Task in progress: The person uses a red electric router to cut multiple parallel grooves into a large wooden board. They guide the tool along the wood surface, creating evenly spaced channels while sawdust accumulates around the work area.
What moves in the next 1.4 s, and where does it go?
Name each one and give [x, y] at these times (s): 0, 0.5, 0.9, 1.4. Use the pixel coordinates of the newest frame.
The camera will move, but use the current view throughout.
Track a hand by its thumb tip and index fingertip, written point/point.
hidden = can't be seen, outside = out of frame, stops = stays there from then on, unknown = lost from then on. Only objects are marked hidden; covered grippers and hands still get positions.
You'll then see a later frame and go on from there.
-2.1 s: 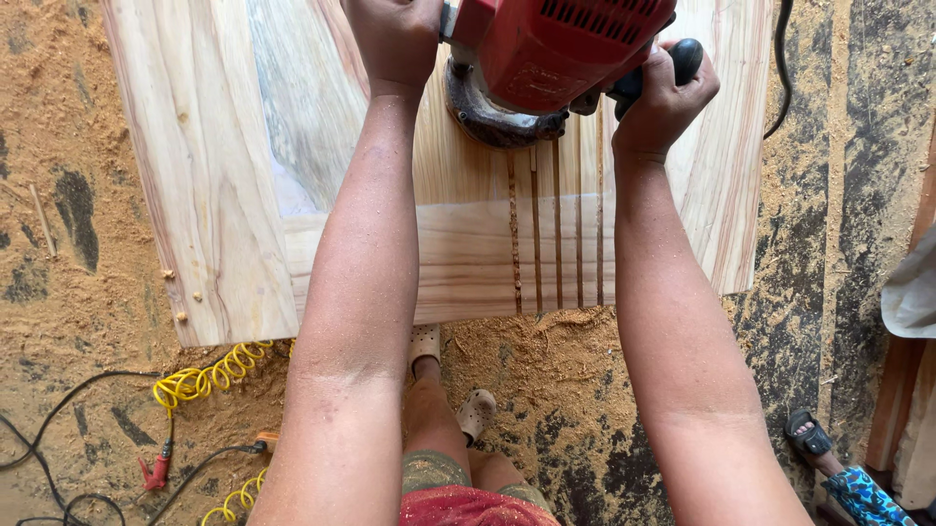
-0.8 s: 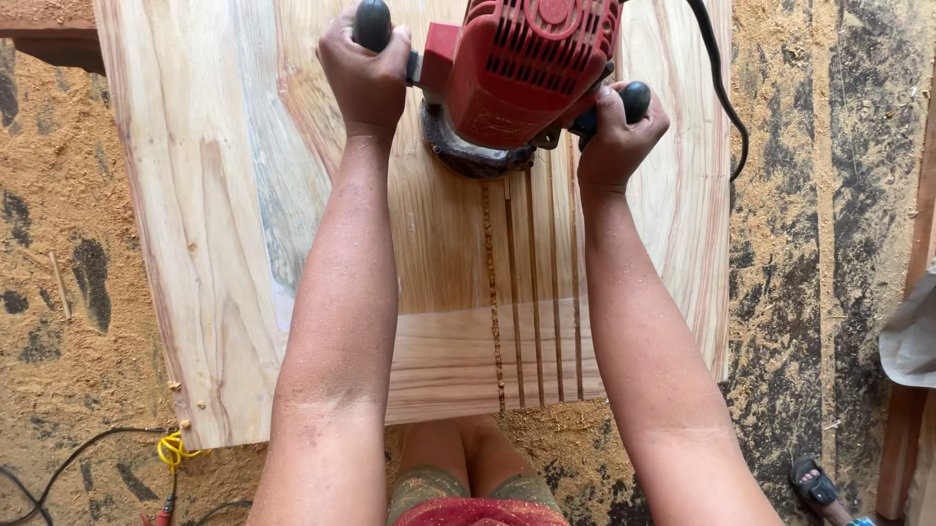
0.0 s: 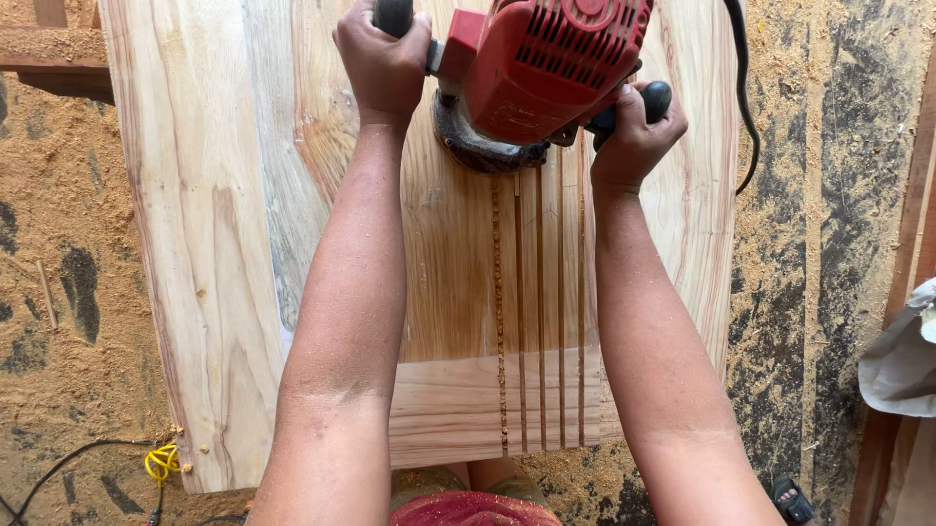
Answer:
red electric router: [532, 76] [534, 45] [535, 8] outside
left hand: [417, 12]/[403, 41] outside outside outside
right hand: [629, 88]/[630, 98] [632, 56]/[633, 65] [634, 19]/[633, 32] outside

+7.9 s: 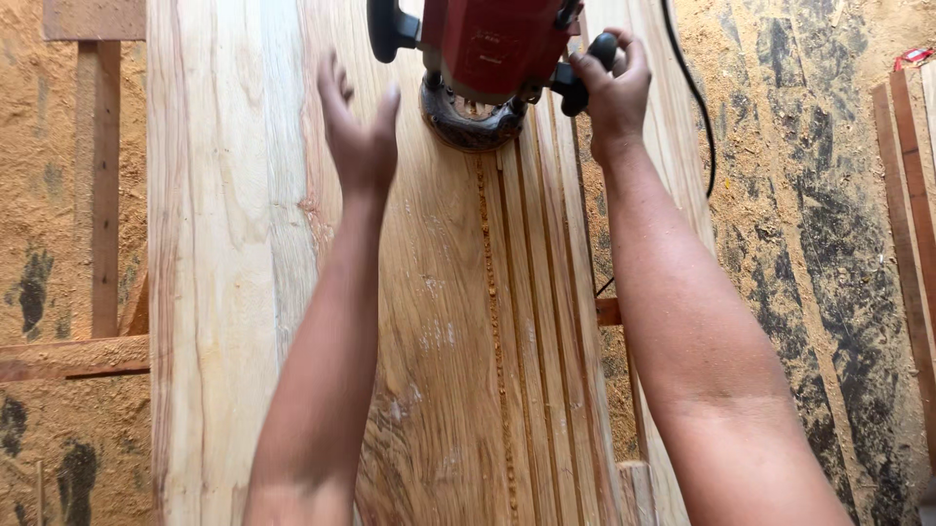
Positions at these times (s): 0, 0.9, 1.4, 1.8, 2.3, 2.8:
red electric router: [486, 56] [483, 36] [483, 36] [483, 36] [483, 36] [492, 40]
left hand: [396, 93]/[335, 55] outside outside outside [562, 303]/[517, 303] [402, 77]/[355, 70]
right hand: [575, 54]/[601, 30] outside unknown

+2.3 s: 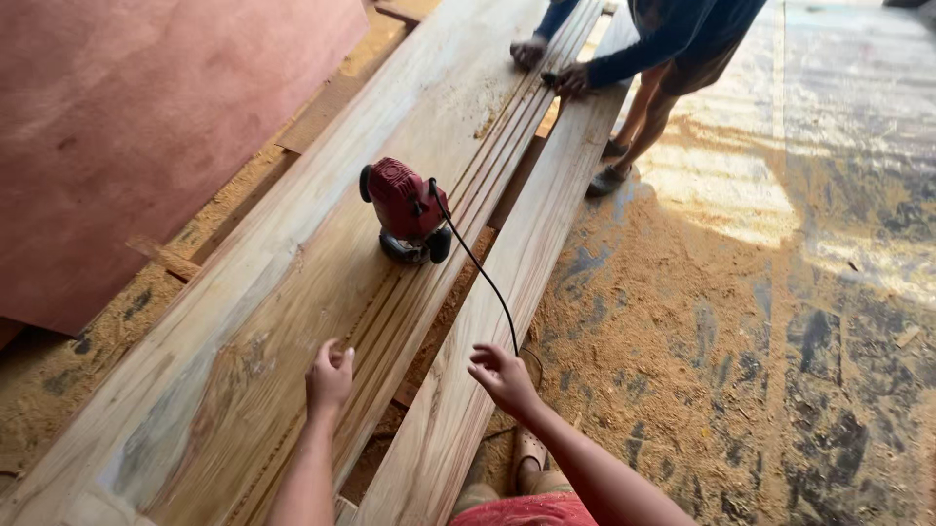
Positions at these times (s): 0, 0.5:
left hand: [348, 348]/[333, 339] [357, 210]/[342, 199]
right hand: [468, 367]/[472, 347] [435, 249]/[457, 237]

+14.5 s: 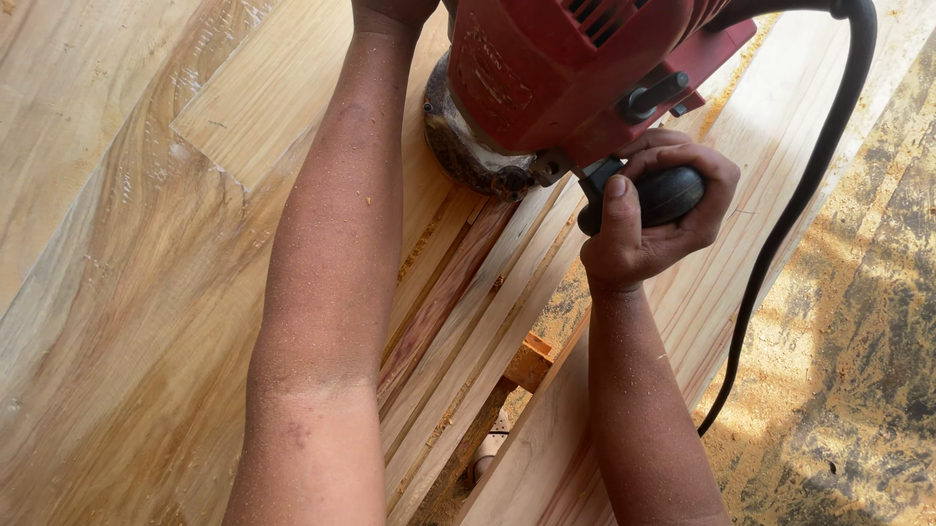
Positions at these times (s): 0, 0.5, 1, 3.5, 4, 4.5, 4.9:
red electric router: [556, 80] [547, 74] [554, 44] outside outside outside outside
right hand: [625, 181]/[668, 156] [627, 174]/[671, 149] [625, 159]/[671, 146] outside outside outside outside

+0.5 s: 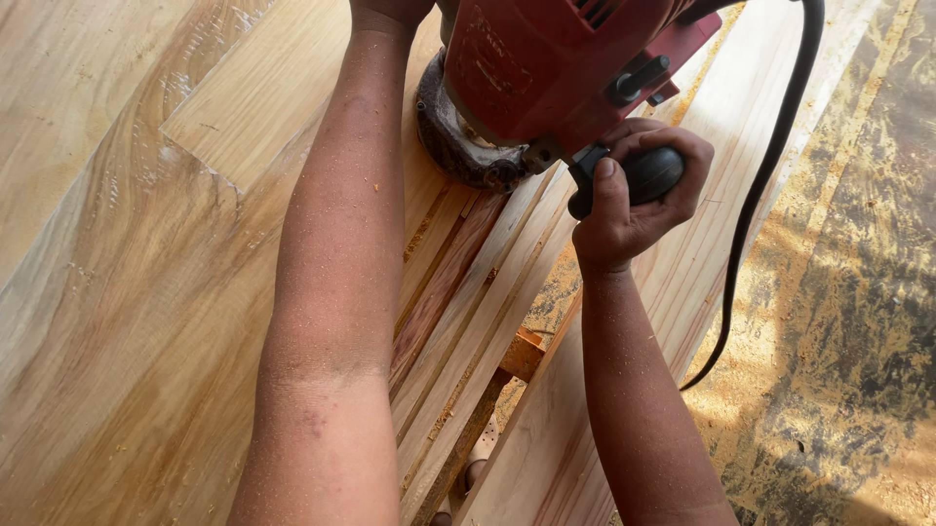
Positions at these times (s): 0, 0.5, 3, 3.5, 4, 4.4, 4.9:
red electric router: [538, 76] [538, 52] outside outside outside outside outside
right hand: [611, 167]/[649, 143] [608, 154]/[649, 140] outside outside outside outside outside

